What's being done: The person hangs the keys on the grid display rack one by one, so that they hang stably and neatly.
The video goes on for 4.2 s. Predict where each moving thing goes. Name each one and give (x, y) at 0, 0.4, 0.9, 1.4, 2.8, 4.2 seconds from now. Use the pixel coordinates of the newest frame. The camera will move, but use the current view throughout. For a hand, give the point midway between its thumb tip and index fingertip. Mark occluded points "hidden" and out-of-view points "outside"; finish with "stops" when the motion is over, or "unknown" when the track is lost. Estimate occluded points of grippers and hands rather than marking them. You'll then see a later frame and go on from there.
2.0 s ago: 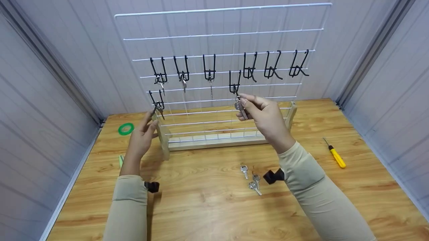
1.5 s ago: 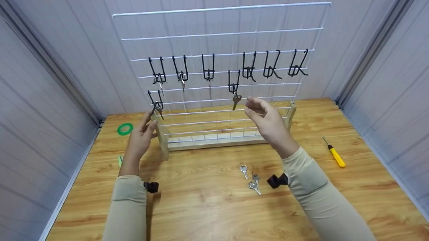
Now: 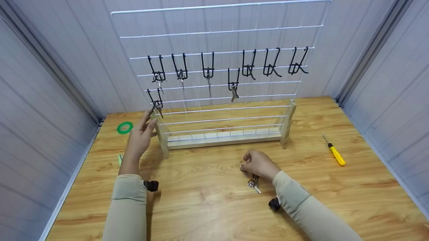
metal key with ring: (244, 169) (243, 169) (245, 173) hidden (246, 135) (252, 92)
right hand: (240, 164) (239, 167) (240, 168) (243, 167) (243, 125) (254, 82)

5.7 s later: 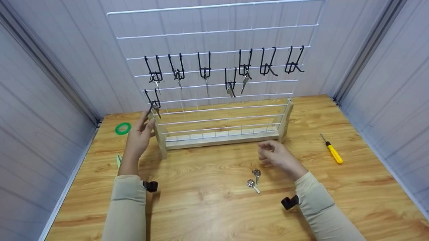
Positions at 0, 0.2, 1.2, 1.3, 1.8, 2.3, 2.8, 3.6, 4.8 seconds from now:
metal key with ring: (257, 175) (257, 175) (257, 175) (257, 175) (257, 175) (259, 179) (259, 173) (260, 168) (274, 97)
right hand: (256, 147) (256, 155) (254, 172) (254, 172) (254, 173) (256, 176) (257, 173) (253, 162) (272, 90)

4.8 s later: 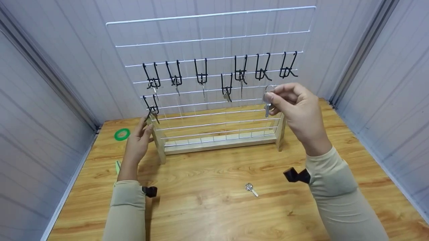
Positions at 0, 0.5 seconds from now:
right hand: (266, 94) (268, 84)

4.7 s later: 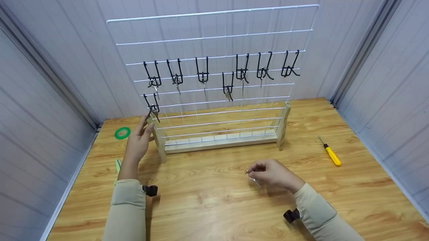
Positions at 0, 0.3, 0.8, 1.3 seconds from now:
metal key with ring: (253, 179) (256, 170) (273, 131) (293, 98)
right hand: (246, 174) (247, 163) (269, 124) (293, 86)

